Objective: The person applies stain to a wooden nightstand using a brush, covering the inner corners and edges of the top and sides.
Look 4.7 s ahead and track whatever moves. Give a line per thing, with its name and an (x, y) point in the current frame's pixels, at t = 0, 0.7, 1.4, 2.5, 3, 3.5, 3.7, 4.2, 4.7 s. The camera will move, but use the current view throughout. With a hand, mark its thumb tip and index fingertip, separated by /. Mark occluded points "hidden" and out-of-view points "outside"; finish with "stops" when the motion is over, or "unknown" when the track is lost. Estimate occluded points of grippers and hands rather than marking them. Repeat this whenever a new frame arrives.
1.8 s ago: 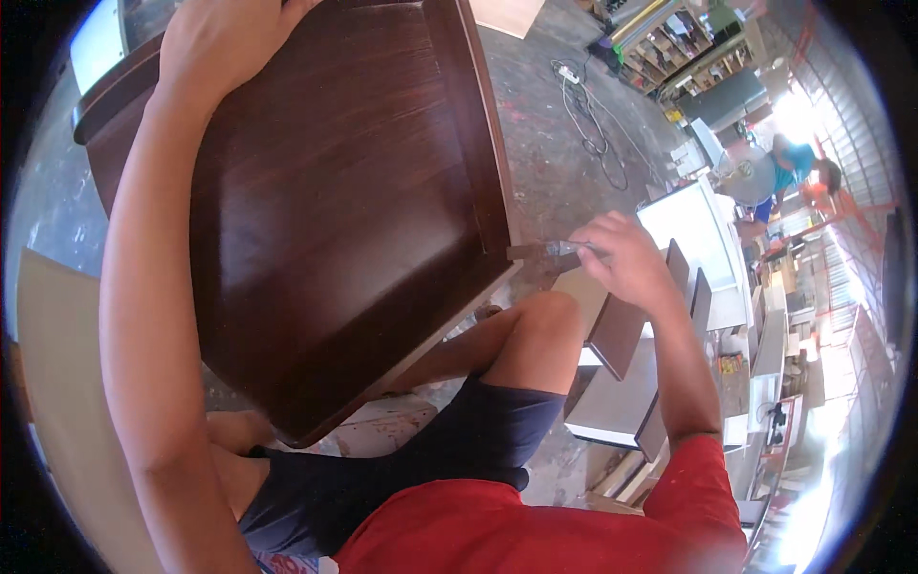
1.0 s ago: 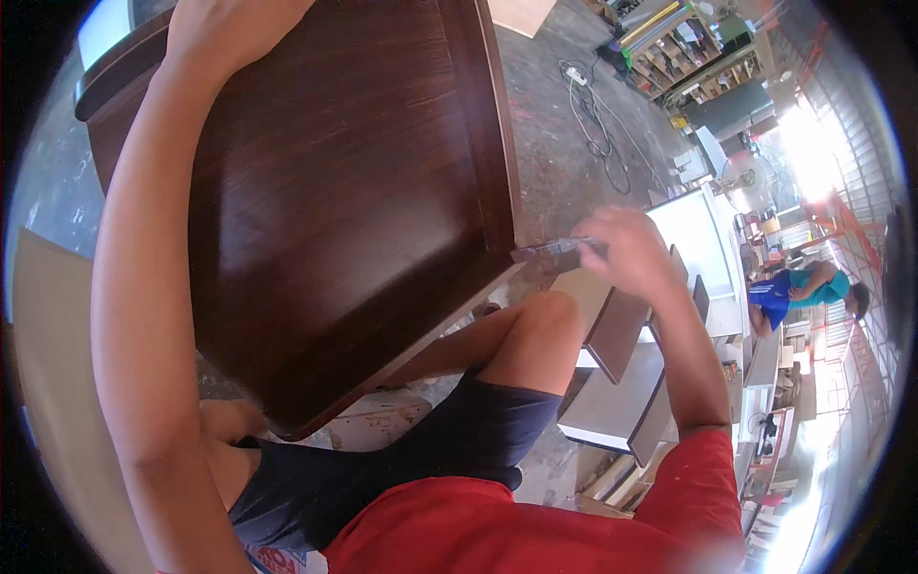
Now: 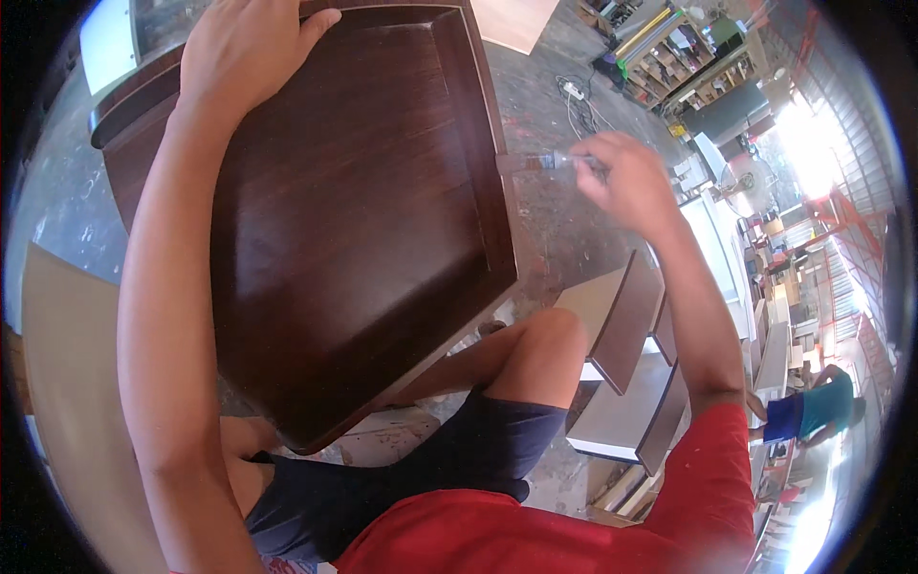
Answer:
small paintbrush: (549, 161) (535, 136) (520, 26) (514, 9) (513, 14) (522, 21) (514, 30) (522, 44) (517, 67)
right hand: (582, 175)/(582, 162) (563, 132)/(565, 117) (551, 38)/(555, 30) (540, 8)/(551, 5) (546, 12)/(552, 12) (558, 28)/(548, 27) (543, 35)/(534, 33) (548, 56)/(543, 46) (550, 78)/(545, 69)

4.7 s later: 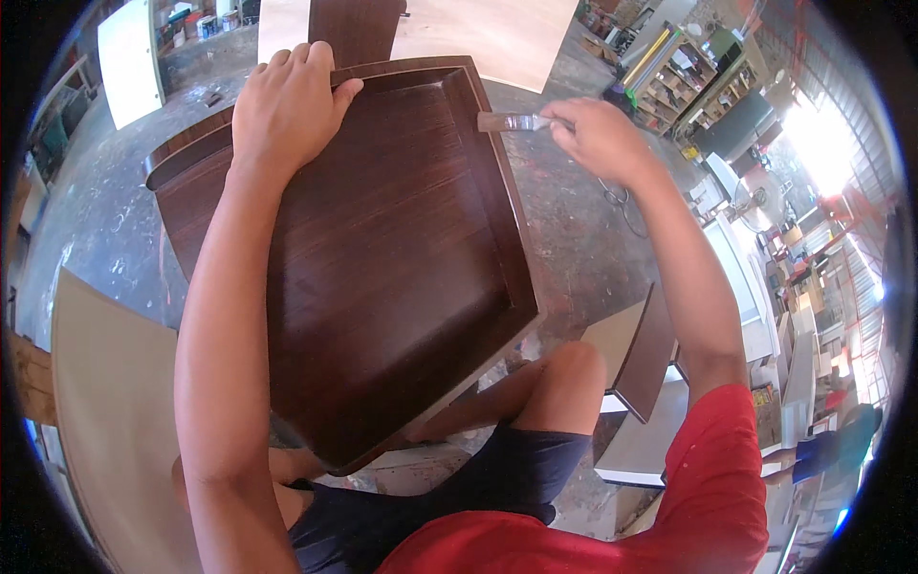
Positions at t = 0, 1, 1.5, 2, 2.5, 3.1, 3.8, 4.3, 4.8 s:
dark brown wooden nightstand: (364, 247) (361, 240) (357, 235) (355, 231) (353, 227) (350, 230) (352, 247) (357, 244) (360, 244)
small paintbrush: (526, 122) (536, 173) (541, 189) (544, 209) (567, 268) (586, 271) (553, 226) (542, 171) (539, 149)
left hand: (351, 79)/(316, 71) (342, 66)/(303, 62) (336, 64)/(299, 59) (331, 60)/(296, 54) (328, 59)/(294, 52) (323, 57)/(288, 49) (328, 60)/(293, 51) (333, 58)/(300, 42) (338, 65)/(302, 54)
right hand: (557, 130)/(553, 121) (561, 173)/(558, 158) (570, 194)/(569, 182) (575, 219)/(573, 210) (589, 270)/(585, 257) (615, 282)/(608, 268) (582, 229)/(572, 216) (577, 186)/(565, 169) (572, 164)/(562, 146)

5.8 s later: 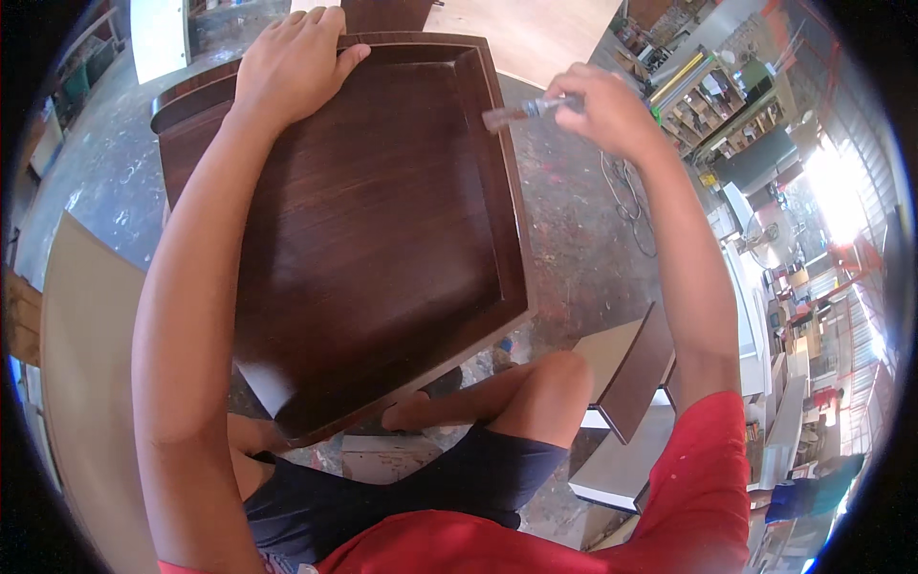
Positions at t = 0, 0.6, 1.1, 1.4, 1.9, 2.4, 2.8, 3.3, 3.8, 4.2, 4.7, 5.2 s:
dark brown wooden nightstand: (356, 227) (359, 224) (357, 219) (357, 218) (350, 218) (353, 210) (352, 206) (349, 214) (357, 218) stops
small paintbrush: (532, 109) (535, 50) (534, 43) (524, 73) (559, 190) (567, 267) (569, 290) (544, 338) (492, 364) (509, 356) (473, 393) (508, 371)
left hand: (361, 43)/(329, 31) (365, 46)/(333, 34) (362, 46)/(330, 34) (362, 43)/(331, 33) (358, 38)/(326, 28) (348, 35)/(315, 23) (344, 35)/(311, 23) (343, 34)/(311, 20) (350, 36)/(316, 26) (352, 36)/(318, 25) unknown
right hand: (563, 116)/(558, 100) (563, 58)/(559, 46) (565, 59)/(563, 49) (552, 80)/(542, 73) (585, 194)/(576, 181) (594, 277)/(587, 263) (595, 294)/(590, 280) (564, 351)/(555, 348) (507, 391)/(494, 389) (513, 386)/(503, 385) (499, 404)/(492, 408) (509, 395)/(503, 399)

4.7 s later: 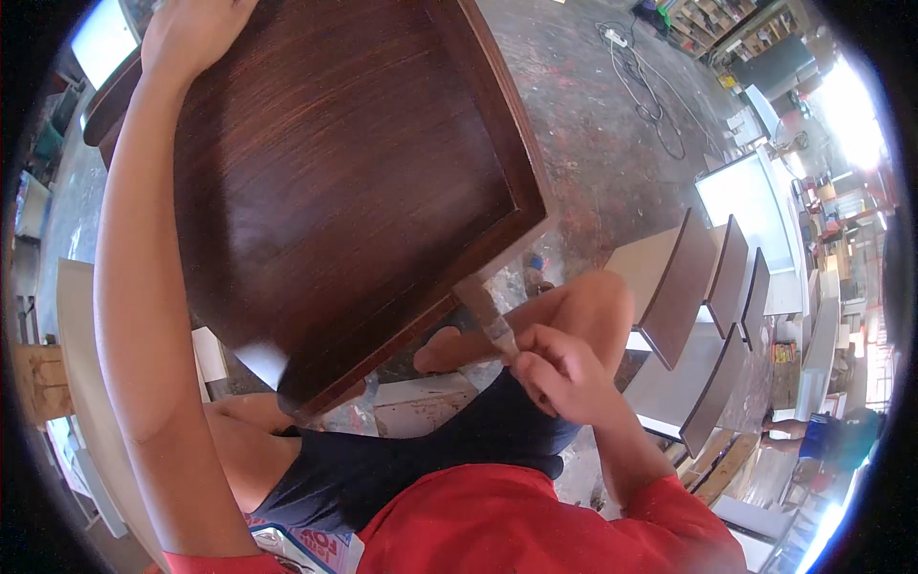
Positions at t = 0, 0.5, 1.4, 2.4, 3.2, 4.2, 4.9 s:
dark brown wooden nightstand: (327, 162) (326, 164) (329, 166) (342, 201) (329, 184) (270, 97) (218, 141)
small paintbrush: (499, 333) (537, 303) (556, 269) (385, 414) (495, 322) (403, 173) (338, 164)
right hand: (530, 345)/(523, 348) (540, 332)/(535, 336) (567, 294)/(558, 299) (395, 445)/(403, 435) (499, 362)/(495, 356) (402, 185)/(373, 186) (339, 172)/(308, 164)

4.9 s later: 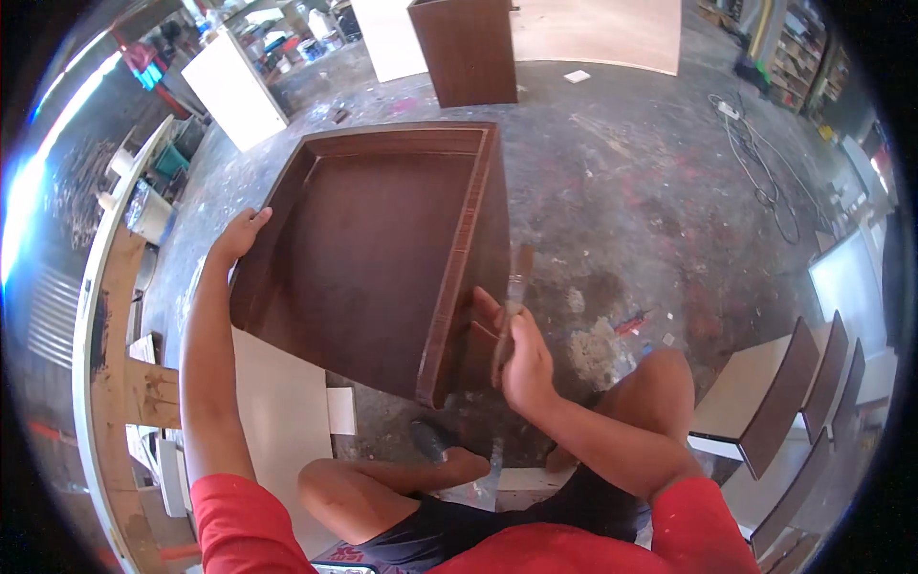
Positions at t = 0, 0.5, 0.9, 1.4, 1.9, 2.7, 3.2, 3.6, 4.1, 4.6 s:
dark brown wooden nightstand: (387, 251) (380, 239) (459, 222) (520, 193) (591, 172) (582, 175) (574, 177) (573, 172) (574, 178) (575, 187)
small paintbrush: (512, 306) (533, 248) (656, 146) (735, 201) (736, 215) (708, 198) (650, 211) (657, 206) (667, 220) (656, 249)
left hand: (267, 208)/(256, 222) (272, 249)/(289, 254) (353, 256)/(358, 256) (499, 215)/(457, 238) (662, 160)/(610, 215) (477, 143)/(502, 158) (460, 112)/(481, 133) (462, 93)/(479, 112) (454, 103)/(459, 119) (451, 124)/(466, 152)
right hand: (513, 315)/(483, 299) (546, 239)/(525, 252) (657, 137)/(640, 137) (727, 208)/(713, 204) (728, 205)/(712, 215) (687, 196)/(681, 200) (619, 199)/(622, 206) (624, 195)/(624, 207) (642, 211)/(637, 210) (632, 253)/(633, 236)

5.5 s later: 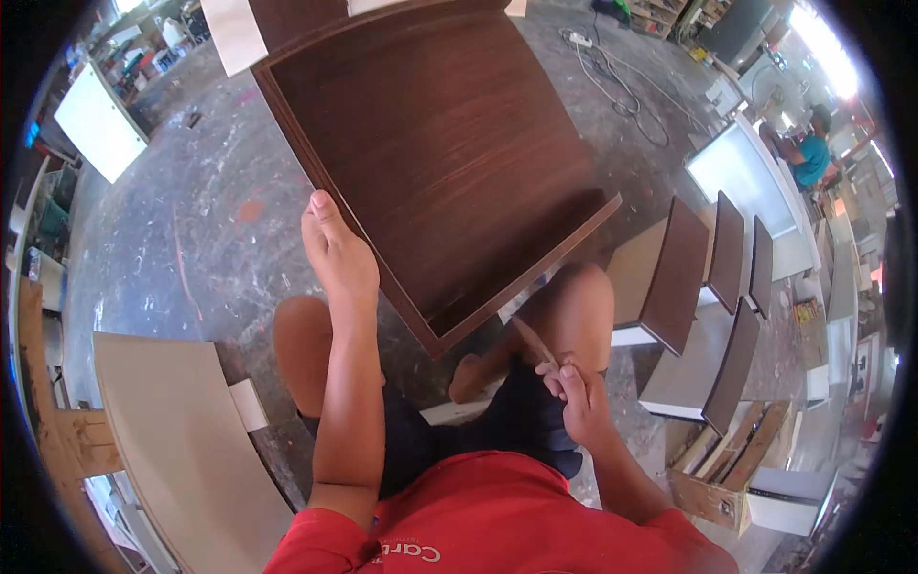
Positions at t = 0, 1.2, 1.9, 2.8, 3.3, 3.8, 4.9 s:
dark brown wooden nightstand: (438, 158) (453, 254) (451, 256) (453, 245) (447, 227) (444, 207) (449, 185)
small paintbrush: (542, 352) (521, 420) (514, 429) (554, 384) (585, 344) (643, 282) (654, 242)
left hand: (312, 193)/(340, 202) (368, 278)/(367, 255) (367, 276)/(363, 252) (360, 279)/(363, 254) (348, 282)/(345, 257) (334, 289)/(321, 261) (311, 286)/(318, 272)
right hand: (565, 365)/(543, 370) (535, 447)/(541, 437) (535, 455)/(541, 444) (584, 393)/(586, 380) (611, 360)/(612, 349) (657, 303)/(658, 296) (672, 251)/(667, 252)

